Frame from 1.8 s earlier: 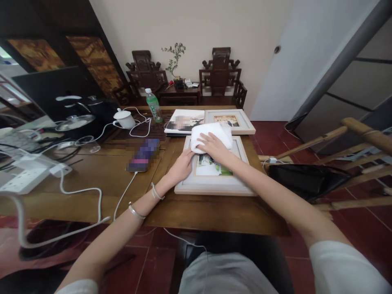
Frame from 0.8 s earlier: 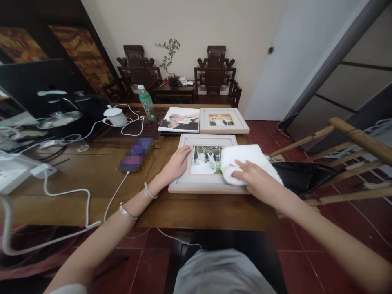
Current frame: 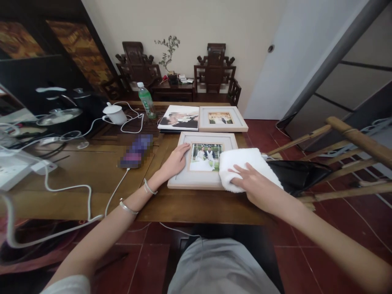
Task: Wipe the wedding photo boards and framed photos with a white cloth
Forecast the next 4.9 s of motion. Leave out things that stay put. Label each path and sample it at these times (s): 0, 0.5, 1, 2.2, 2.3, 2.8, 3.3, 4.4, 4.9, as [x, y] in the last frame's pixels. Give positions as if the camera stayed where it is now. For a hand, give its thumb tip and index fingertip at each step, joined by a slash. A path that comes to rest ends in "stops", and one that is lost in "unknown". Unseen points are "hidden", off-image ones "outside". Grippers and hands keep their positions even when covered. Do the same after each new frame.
white cloth: [247, 169] [238, 143] [240, 165] [228, 144] [228, 136] [233, 173] [227, 134] [225, 135] [218, 167]
right hand: [253, 188]/[229, 183] [237, 156]/[223, 153] [241, 181]/[222, 176] [226, 155]/[211, 147] [226, 148]/[212, 141] [229, 190]/[212, 185] [227, 146]/[211, 139] [223, 148]/[208, 142] [216, 184]/[197, 181]

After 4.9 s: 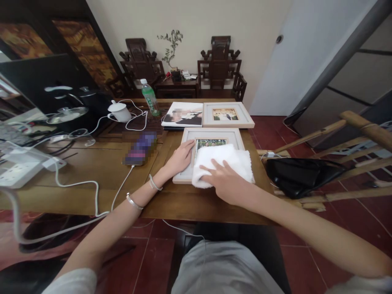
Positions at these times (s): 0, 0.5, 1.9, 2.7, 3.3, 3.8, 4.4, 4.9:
white cloth: [222, 165] [230, 134] [232, 159] [246, 160] [213, 159] [247, 162] [252, 164] [250, 139]
right hand: [221, 182]/[201, 179] [225, 147]/[211, 143] [226, 175]/[212, 178] [241, 176]/[227, 178] [202, 176]/[197, 176] [237, 177]/[225, 177] [239, 178]/[229, 179] [246, 151]/[235, 149]

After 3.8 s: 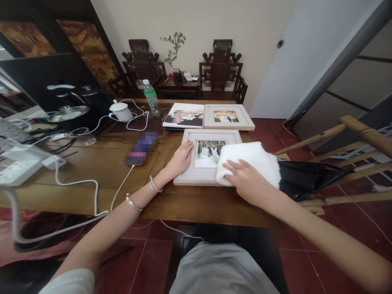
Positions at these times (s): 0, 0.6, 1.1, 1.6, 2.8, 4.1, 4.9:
white cloth: [247, 164] [252, 166] [250, 141] [263, 168] [227, 127] [235, 142] [234, 139]
right hand: [237, 179]/[225, 179] [238, 180]/[229, 180] [246, 153]/[235, 150] [256, 183]/[241, 181] [220, 137]/[214, 138] [230, 152]/[220, 146] [230, 150]/[217, 143]

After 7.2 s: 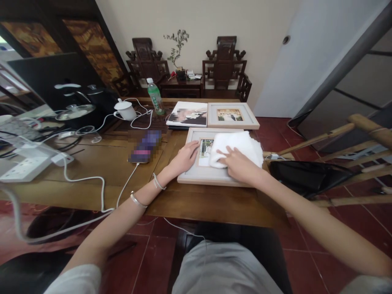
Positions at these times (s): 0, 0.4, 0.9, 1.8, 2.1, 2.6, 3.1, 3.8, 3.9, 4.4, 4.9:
white cloth: [236, 150] [235, 169] [238, 136] [241, 134] [237, 144] [230, 157] [232, 141] [233, 148] [234, 139] [235, 167] [231, 147]
right hand: [232, 165]/[217, 163] [236, 184]/[214, 183] [234, 149]/[221, 144] [237, 147]/[223, 140] [231, 157]/[219, 152] [229, 172]/[211, 167] [232, 154]/[214, 152] [236, 163]/[214, 158] [237, 154]/[216, 148] [239, 185]/[213, 183] [231, 163]/[213, 159]

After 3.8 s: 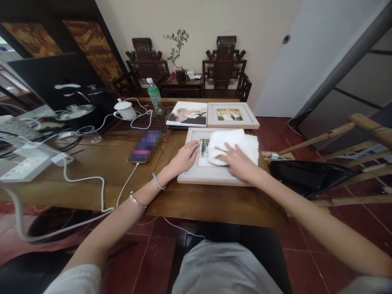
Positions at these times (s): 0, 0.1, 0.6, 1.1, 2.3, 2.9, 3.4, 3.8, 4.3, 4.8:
white cloth: [233, 148] [234, 139] [235, 167] [231, 147] [232, 160] [233, 138] [219, 168] [214, 143] [236, 131] [258, 164]
left hand: [197, 151]/[201, 145] [197, 151]/[201, 145] [198, 151]/[202, 145] [198, 151]/[202, 145] [198, 151]/[202, 145] [198, 151]/[202, 145] [197, 148]/[201, 143] [196, 144]/[196, 135] [198, 150]/[199, 142] [190, 152]/[199, 142]
right hand: [235, 162]/[214, 158] [237, 154]/[216, 148] [239, 185]/[213, 182] [231, 163]/[213, 158] [230, 177]/[212, 172] [231, 153]/[216, 148] [220, 186]/[200, 183] [203, 157]/[195, 154] [226, 142]/[217, 142] [255, 181]/[236, 180]

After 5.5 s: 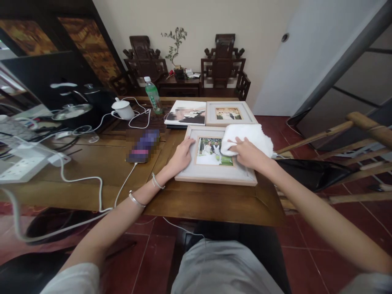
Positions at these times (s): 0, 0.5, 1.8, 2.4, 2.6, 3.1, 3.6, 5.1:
white cloth: [247, 141] [244, 164] [241, 139] [234, 154] [235, 135] [237, 157] [233, 143] [235, 152]
right hand: [241, 154]/[227, 152] [234, 180]/[220, 178] [233, 152]/[224, 147] [231, 170]/[213, 165] [233, 148]/[218, 139] [233, 172]/[218, 170] [231, 157]/[215, 149] [233, 168]/[216, 167]

